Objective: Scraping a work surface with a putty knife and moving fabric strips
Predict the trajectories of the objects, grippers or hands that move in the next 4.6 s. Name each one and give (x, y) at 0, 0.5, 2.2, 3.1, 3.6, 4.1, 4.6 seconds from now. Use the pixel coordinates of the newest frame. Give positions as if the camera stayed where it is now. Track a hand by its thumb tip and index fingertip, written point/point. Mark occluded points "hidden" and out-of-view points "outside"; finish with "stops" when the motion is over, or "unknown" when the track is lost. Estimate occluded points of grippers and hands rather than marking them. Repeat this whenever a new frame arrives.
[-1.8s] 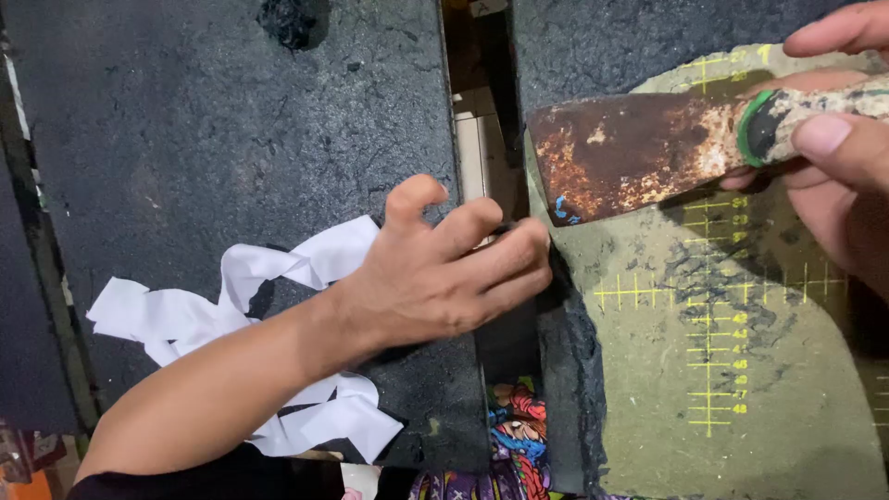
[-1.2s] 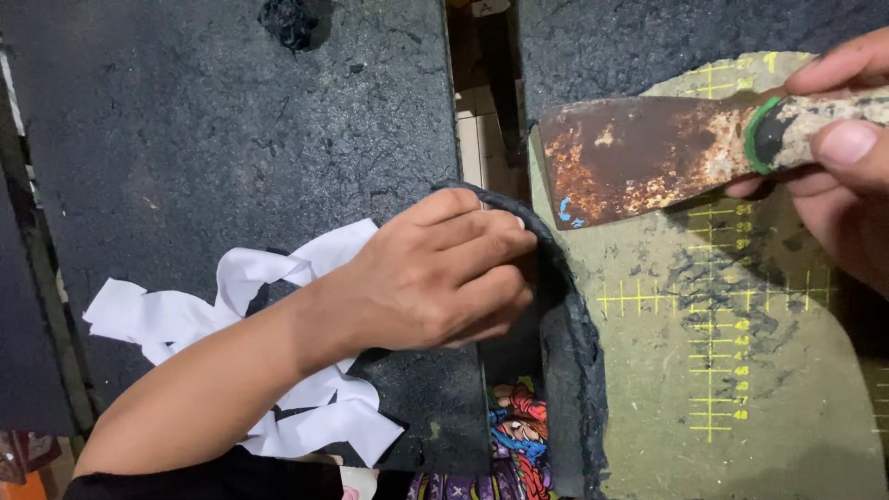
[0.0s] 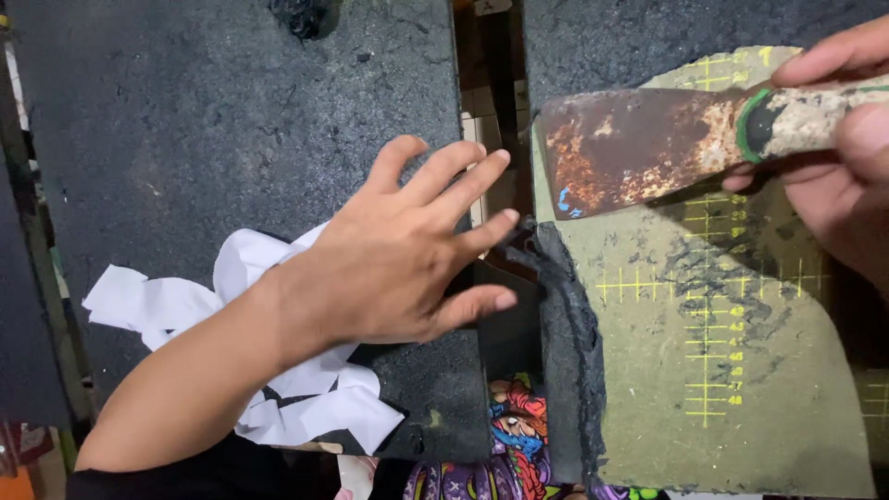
rusty putty knife: (720, 133) (742, 158) (838, 165) (744, 214) (740, 214) (747, 213) (749, 208)
dark rubbery strip of coating: (567, 285) (566, 285) (579, 326) (575, 309) stops
left hand: (512, 302)/(506, 217) (523, 257)/(542, 222) (574, 281)/(573, 271) (560, 285)/(570, 279) (558, 293)/(557, 285) (553, 293)/(551, 288) (550, 279)/(543, 289)
right hand: (838, 122)/(794, 75) (824, 126)/(795, 97) outside/(872, 76) (768, 141)/(776, 156) (755, 139)/(753, 163) (760, 140)/(767, 156) (774, 139)/(784, 153)

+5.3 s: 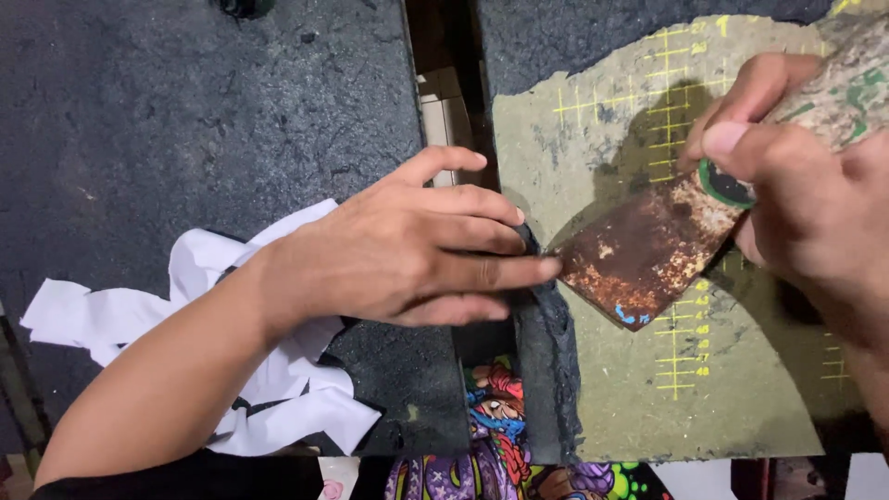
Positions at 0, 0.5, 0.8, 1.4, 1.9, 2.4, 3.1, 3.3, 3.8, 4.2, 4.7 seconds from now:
rusty putty knife: (714, 196) (708, 190) (724, 188) (731, 118) (752, 96) (704, 99) (667, 19) (604, 44) (624, 36) (563, 33) (590, 39)
dark rubbery strip of coating: (553, 303) (552, 289) (546, 292) (560, 294) (541, 286) (543, 283) (543, 283) (543, 283) (551, 295) (548, 278) (539, 285)
left hand: (508, 317)/(558, 262) (530, 269)/(537, 241) (501, 285)/(510, 260) (497, 258)/(509, 276) (496, 187)/(506, 190) (528, 151)/(525, 60) (525, 186)/(504, 176) (532, 170)/(511, 155) (497, 285)/(478, 300) (508, 263)/(470, 249) (510, 247)/(501, 168)
right hand: (720, 132)/(720, 149) (720, 124)/(723, 144) (752, 113)/(766, 125) (845, 89)/(771, 56) (759, 106)/(811, 18) (753, 78)/(757, 33) outside outside outside/(582, 32) outside outside

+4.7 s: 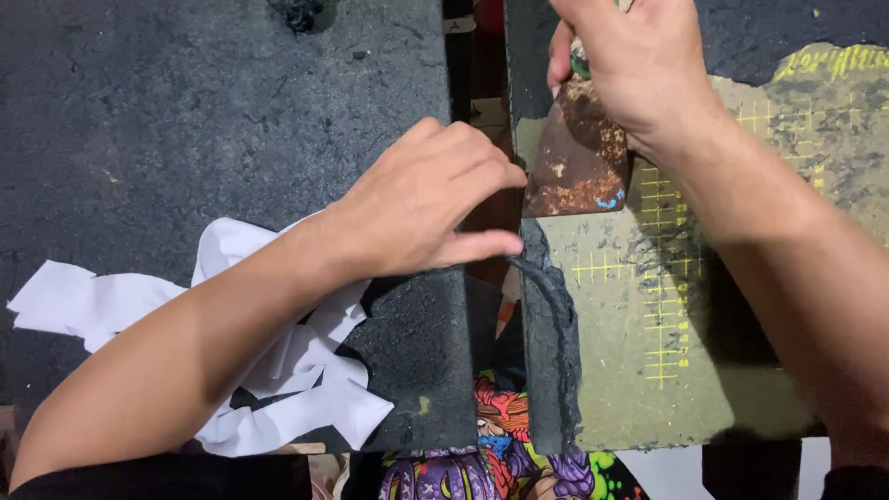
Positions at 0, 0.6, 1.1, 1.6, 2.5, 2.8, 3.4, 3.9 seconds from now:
rusty putty knife: (592, 86) (579, 85) (582, 92) (587, 82) (582, 103) (593, 84) (587, 97) (583, 104)
left hand: (523, 248)/(518, 182) (542, 178)/(520, 152) (539, 188)/(517, 162) (541, 170)/(523, 157) (538, 199)/(517, 168) (543, 173)/(530, 150) (542, 192)/(523, 158) (540, 202)/(517, 165)
right hand: outside/(568, 42) (556, 14)/(552, 67) (538, 9)/(558, 67) (568, 8)/(569, 49) (549, 26)/(561, 82) (573, 7)/(579, 56) (559, 17)/(563, 70) (544, 10)/(556, 82)

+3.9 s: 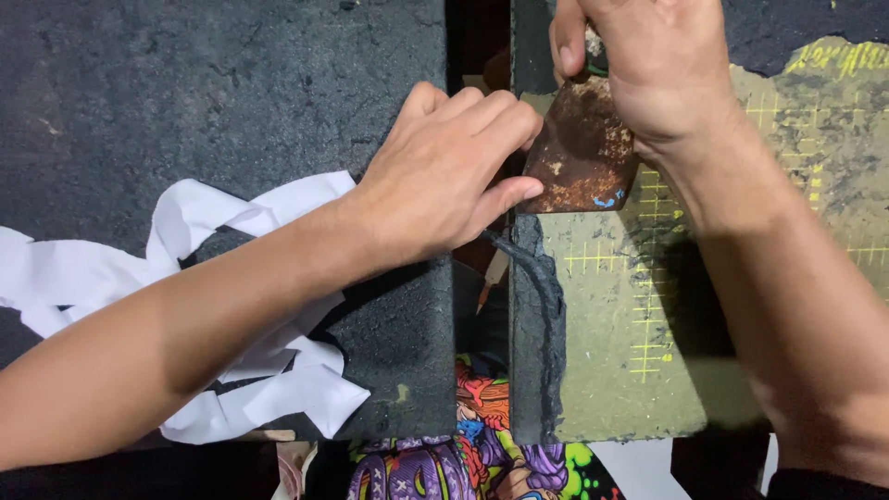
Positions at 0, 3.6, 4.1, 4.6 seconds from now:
rusty putty knife: (597, 86) (618, 85) (620, 104) (612, 84)
left hand: (542, 189)/(520, 148) (555, 181)/(531, 161) (549, 197)/(523, 168) (549, 170)/(527, 151)
right hand: outside/(570, 59) outside/(589, 58) outside/(583, 60) outside/(572, 59)

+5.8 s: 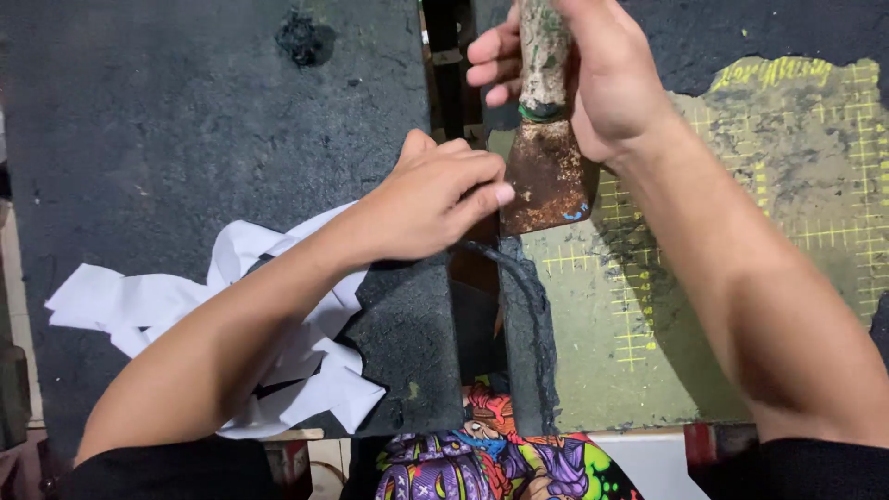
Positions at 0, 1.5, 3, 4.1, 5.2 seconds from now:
rusty putty knife: (543, 111) (542, 120) (548, 124) (550, 100) (558, 90)
left hand: (512, 192)/(475, 207) (520, 202)/(489, 186) (526, 207)/(497, 197) (518, 207)/(487, 200) (516, 177)/(496, 182)
right hand: outside/(504, 29) outside/(545, 14) outside/(539, 65) (511, 11)/(521, 12) outside

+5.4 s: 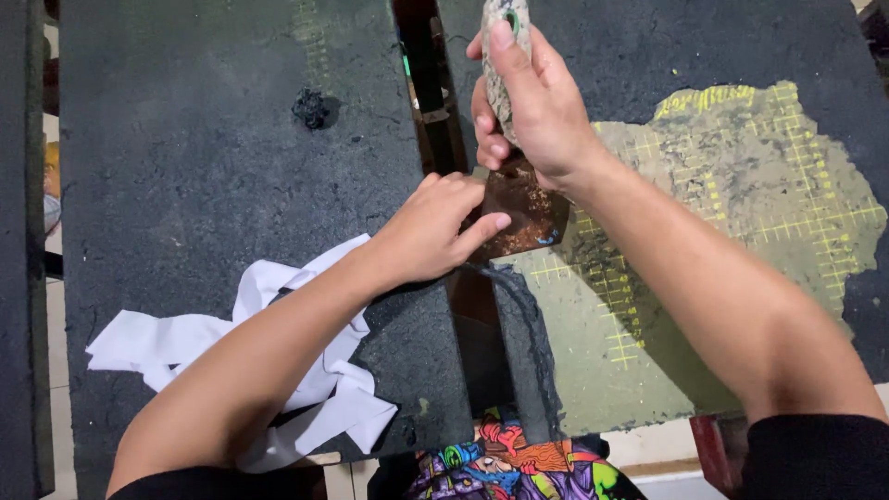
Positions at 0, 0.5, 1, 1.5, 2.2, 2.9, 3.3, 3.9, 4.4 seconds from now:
rusty putty knife: (517, 139) (518, 152) (520, 152) (525, 132) (525, 155) (534, 141) (529, 146) (523, 165) (460, 162)
left hand: (505, 222)/(489, 215) (509, 233)/(477, 233) (510, 243)/(472, 245) (511, 214)/(474, 225) (515, 245)/(468, 248) (520, 224)/(475, 236) (517, 240)/(475, 246) (513, 254)/(475, 250) (460, 257)/(427, 263)
right hand: (497, 28)/(474, 57) (473, 61)/(486, 74) (472, 78)/(483, 86) (504, 10)/(492, 40) (489, 69)/(488, 89) (517, 26)/(500, 48) (503, 55)/(493, 80) (488, 89)/(489, 103) (425, 84)/(419, 107)

